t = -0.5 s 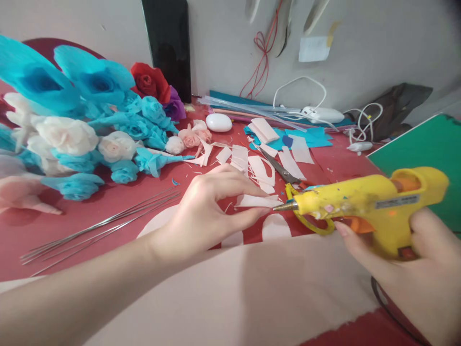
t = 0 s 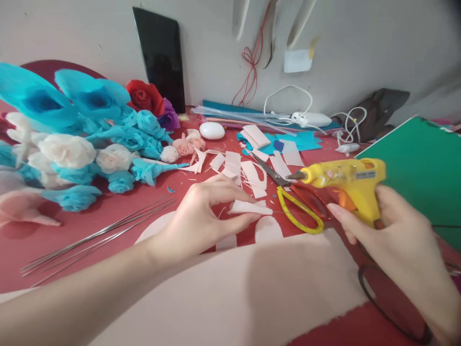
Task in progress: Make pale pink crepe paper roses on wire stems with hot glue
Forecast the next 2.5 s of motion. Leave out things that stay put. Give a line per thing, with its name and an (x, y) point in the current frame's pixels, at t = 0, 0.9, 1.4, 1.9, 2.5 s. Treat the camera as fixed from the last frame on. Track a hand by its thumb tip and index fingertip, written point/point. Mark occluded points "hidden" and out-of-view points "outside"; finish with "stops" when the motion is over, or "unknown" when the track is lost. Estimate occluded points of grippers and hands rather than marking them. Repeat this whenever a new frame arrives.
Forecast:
pale pink paper rosebud on wire stem: (250, 208) (273, 214) (294, 234) (292, 228) (290, 222)
left hand: (261, 216)/(263, 209) (287, 228)/(297, 220) (312, 255)/(335, 241) (313, 247)/(315, 243) (333, 242)/(316, 250)
right hand: (327, 206)/(349, 207) (391, 238)/(388, 216) (338, 241)/(340, 245) (334, 234)/(336, 243) unknown

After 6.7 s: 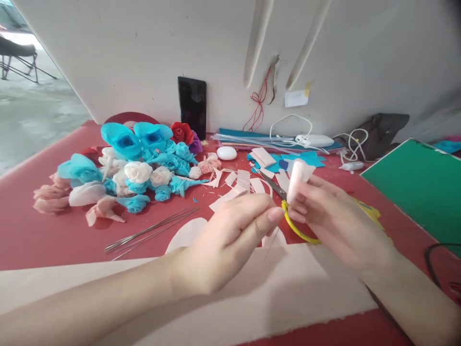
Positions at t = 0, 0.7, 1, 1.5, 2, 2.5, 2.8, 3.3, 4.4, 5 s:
pale pink paper rosebud on wire stem: (299, 180) (302, 182) (306, 180) (291, 214) (280, 238) (269, 242) (271, 238) (269, 238) (264, 234) (264, 234)
left hand: (277, 208)/(262, 242) (280, 207)/(277, 210) (273, 209)/(263, 236) (267, 235)/(263, 243) (263, 232)/(257, 239) (269, 242)/(259, 242) (267, 244)/(262, 245) (261, 239)/(262, 245) (263, 219)/(272, 226) (268, 222)/(270, 226)
right hand: (293, 185)/(298, 199) (293, 183)/(294, 202) (297, 181)/(293, 197) (278, 230)/(275, 221) (281, 232)/(282, 236) (276, 235)/(271, 242) (276, 233)/(274, 242) (275, 211)/(274, 223) (275, 232)/(272, 236) (271, 219)/(272, 227)

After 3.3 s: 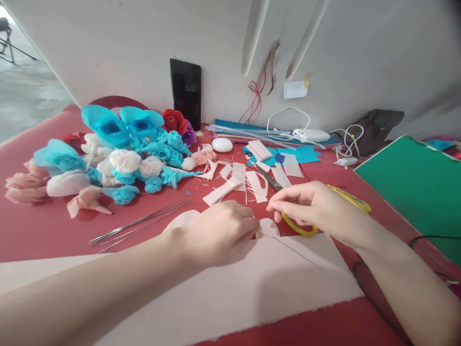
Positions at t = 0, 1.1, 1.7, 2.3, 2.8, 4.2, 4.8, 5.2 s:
left hand: (254, 232)/(255, 237) (257, 211)/(266, 219) (262, 214)/(264, 218) (258, 228)/(266, 235) (258, 225)/(264, 230) (264, 223)/(266, 225) (265, 229)/(269, 232) (264, 221)/(264, 228)
right hand: (269, 204)/(268, 215) (268, 225)/(265, 229) (266, 212)/(266, 220) (272, 206)/(273, 216) (275, 223)/(279, 231) (276, 243)/(280, 251) (279, 249)/(280, 255) (278, 245)/(278, 250)

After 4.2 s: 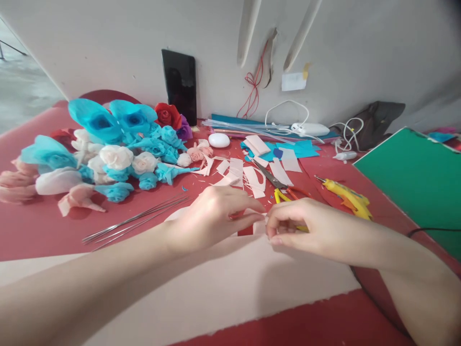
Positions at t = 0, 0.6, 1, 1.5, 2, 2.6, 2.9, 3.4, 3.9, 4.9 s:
left hand: (260, 218)/(262, 220) (261, 224)/(265, 228) (260, 217)/(260, 223) (243, 175)/(234, 195) (268, 171)/(255, 200) (286, 143)/(277, 174) (282, 140)/(280, 169) (291, 157)/(276, 169) (264, 172)/(271, 180) (247, 96)/(302, 111)
right hand: (272, 238)/(277, 247) (276, 245)/(277, 250) (275, 240)/(275, 246) (274, 247)/(274, 253) (275, 176)/(266, 183) (285, 156)/(267, 161) (286, 155)/(261, 149) (313, 136)/(293, 141) (267, 169)/(254, 168) (294, 138)/(282, 151)

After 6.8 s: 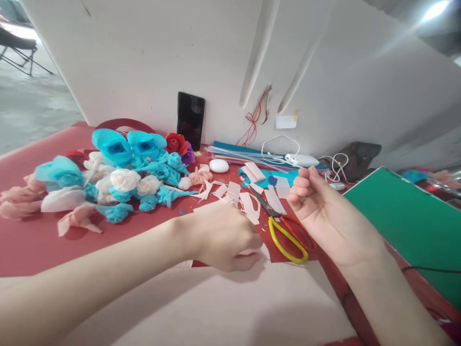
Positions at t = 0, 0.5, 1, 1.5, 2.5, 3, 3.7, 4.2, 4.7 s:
left hand: (254, 255)/(239, 253) (214, 197)/(218, 184) unknown
right hand: (307, 168)/(307, 173) (310, 165)/(310, 170) (309, 163)/(311, 167) (297, 178)/(285, 185) (274, 215)/(261, 220) (277, 195)/(270, 201) (269, 197)/(253, 203) (278, 188)/(253, 188) (261, 242)/(260, 252)

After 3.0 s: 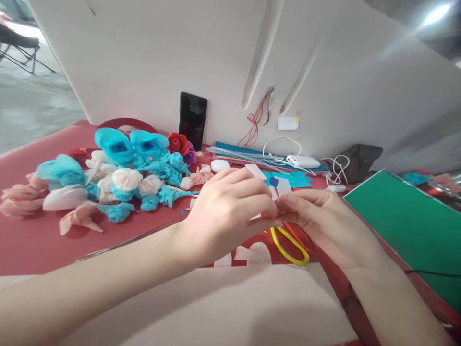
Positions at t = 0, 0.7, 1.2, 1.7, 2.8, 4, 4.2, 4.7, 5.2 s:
left hand: (281, 214)/(267, 217) (264, 201)/(266, 207) (259, 204)/(261, 211) (254, 195)/(249, 198) (257, 209)/(247, 210) (279, 269)/(275, 271) (287, 301)/(277, 303) (270, 276)/(262, 282) (258, 254)/(250, 260)
right hand: (280, 196)/(273, 203) (272, 199)/(256, 204) (280, 189)/(255, 190) (263, 243)/(262, 254) (257, 213)/(257, 220) (249, 217)/(253, 228) (259, 210)/(261, 220) (262, 237)/(253, 248) (249, 224)/(250, 228)

